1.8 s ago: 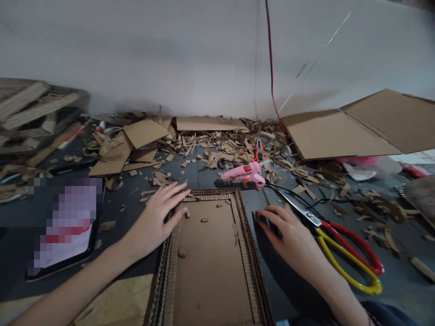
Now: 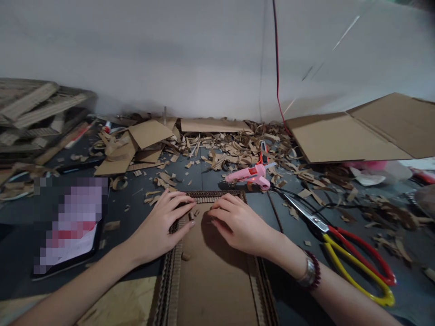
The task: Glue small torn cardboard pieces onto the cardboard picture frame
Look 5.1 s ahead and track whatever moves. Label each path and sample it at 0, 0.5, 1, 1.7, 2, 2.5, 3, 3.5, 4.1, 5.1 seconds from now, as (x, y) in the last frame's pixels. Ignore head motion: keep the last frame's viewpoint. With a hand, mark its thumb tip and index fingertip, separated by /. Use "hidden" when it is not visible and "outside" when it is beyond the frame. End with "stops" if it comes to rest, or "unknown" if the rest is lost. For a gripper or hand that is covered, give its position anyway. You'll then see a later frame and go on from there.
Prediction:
ragged cardboard scrap: hidden hidden hidden hidden hidden (308, 193) (308, 193) (308, 193) (308, 189) (205, 236)
small torn cardboard bit: (241, 237) (241, 237) (241, 237) (241, 237) (241, 237) (241, 237) (241, 237) (261, 225) stops
left hand: (192, 222)/(199, 208) (181, 214)/(189, 217) (178, 216)/(191, 217) (189, 237)/(212, 219) (181, 229)/(201, 226) (186, 257)/(188, 257) (189, 224)/(196, 224) (188, 222)/(200, 212) (185, 221)/(199, 213) (198, 230)/(196, 236)
right hand: (215, 220)/(208, 219) (236, 201)/(226, 206) (248, 203)/(239, 205) (246, 211)/(230, 207) (250, 210)/(241, 213) (299, 204)/(280, 197) (251, 246)/(249, 225) (264, 224)/(271, 237) (310, 189)/(306, 192) (210, 243)/(202, 242)

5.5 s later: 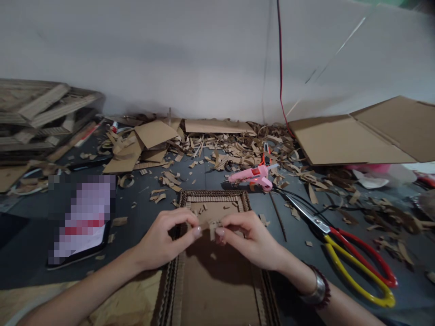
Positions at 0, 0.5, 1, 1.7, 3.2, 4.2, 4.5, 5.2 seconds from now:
long torn cardboard strip: hidden (171, 184) (203, 197) (215, 224) (204, 220) stops
left hand: (198, 225)/(198, 234) (178, 192)/(182, 192) (196, 214)/(201, 214) (205, 233)/(209, 240) (208, 226)/(198, 213) (206, 228)/(200, 217) (208, 230)/(202, 217) (209, 231)/(200, 220)
right hand: (217, 229)/(217, 247) (282, 178)/(301, 165) (224, 224)/(214, 216) (241, 206)/(230, 192) (210, 229)/(206, 228) (211, 234)/(207, 235) (214, 234)/(210, 237) (212, 237)/(208, 241)

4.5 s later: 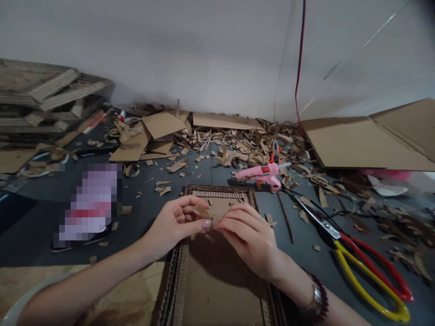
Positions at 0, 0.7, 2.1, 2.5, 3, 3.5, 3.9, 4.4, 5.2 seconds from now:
long torn cardboard strip: (205, 214) (208, 215) (201, 220) (199, 225) (209, 221) (214, 226) (214, 228) stops
left hand: (213, 225)/(208, 211) (215, 226)/(205, 214) (213, 224)/(214, 222) (210, 226)/(214, 225) (213, 227)/(214, 227) (214, 231)/(213, 233) (212, 231)/(212, 233) (215, 233)/(213, 235) (212, 234)/(211, 239)
right hand: (220, 229)/(215, 232) (217, 233)/(213, 236) (217, 224)/(211, 222) (221, 226)/(213, 227) (221, 226)/(213, 228) (215, 230)/(215, 235) (213, 232)/(208, 234) (214, 235)/(213, 239) (215, 235)/(214, 240)

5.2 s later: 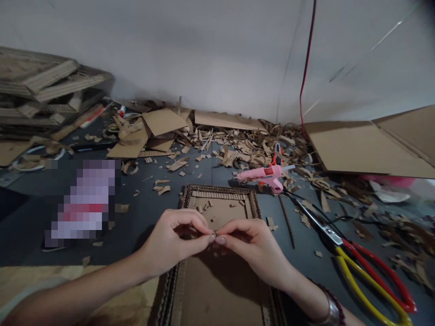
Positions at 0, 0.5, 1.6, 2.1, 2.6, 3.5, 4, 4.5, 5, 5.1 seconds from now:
long torn cardboard strip: (214, 235) (213, 233) (203, 248) (204, 243) (212, 249) (215, 254) (215, 255) (216, 253) stops
left hand: (212, 237)/(211, 242) (212, 237)/(214, 241) (213, 234)/(219, 235) (211, 229)/(216, 231) (213, 233)/(214, 236) (211, 240)/(212, 238) (210, 240)/(211, 241) (208, 235)/(210, 243) (214, 235)/(213, 237) (214, 235)/(215, 233)
right hand: (216, 239)/(214, 244) (217, 235)/(214, 243) (220, 237)/(214, 240) (219, 232)/(214, 235) (219, 233)/(215, 236) (216, 236)/(218, 234) (217, 239)/(219, 237) (215, 234)/(211, 242) stops

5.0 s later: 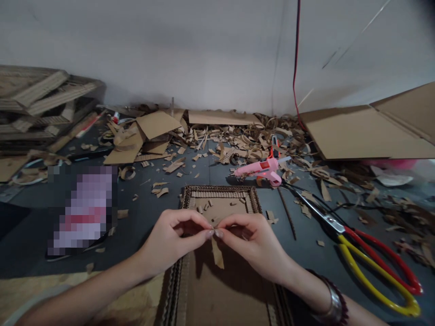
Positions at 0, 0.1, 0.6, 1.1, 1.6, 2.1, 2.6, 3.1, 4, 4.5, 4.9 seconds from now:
long torn cardboard strip: (217, 251) (218, 251) (216, 250) (214, 250) (210, 247) (211, 248) (210, 250) (211, 251) (211, 244) stops
right hand: (215, 231)/(213, 238) (215, 231)/(212, 240) (219, 230)/(213, 239) (215, 230)/(215, 240) (215, 227)/(216, 244) (214, 231)/(217, 244) (213, 233)/(219, 246) (216, 235)/(218, 246) (218, 225)/(222, 245) (216, 231)/(216, 246) (216, 233)/(216, 246)

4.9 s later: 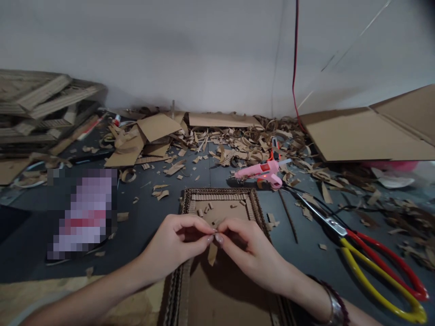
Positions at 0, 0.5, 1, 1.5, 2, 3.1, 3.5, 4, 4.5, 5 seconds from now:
long torn cardboard strip: (213, 250) (214, 250) (215, 256) (215, 252) (225, 239) (216, 249) (218, 252) (218, 253) (220, 248) (219, 241)
left hand: (213, 239)/(217, 239) (212, 238)/(216, 238) (207, 241)/(216, 245) (210, 238)/(213, 243) (195, 205)/(191, 202) (212, 236)/(218, 239) (211, 239)/(216, 247) (212, 241)/(218, 248) (216, 236)/(220, 239) (216, 238)/(221, 239)
right hand: (217, 236)/(218, 250) (217, 237)/(218, 249) (214, 237)/(217, 255) (216, 233)/(221, 251) (226, 224)/(230, 242) (222, 241)/(220, 254) (223, 242)/(220, 255) (220, 236)/(220, 252) (222, 233)/(221, 247) (222, 235)/(220, 242)

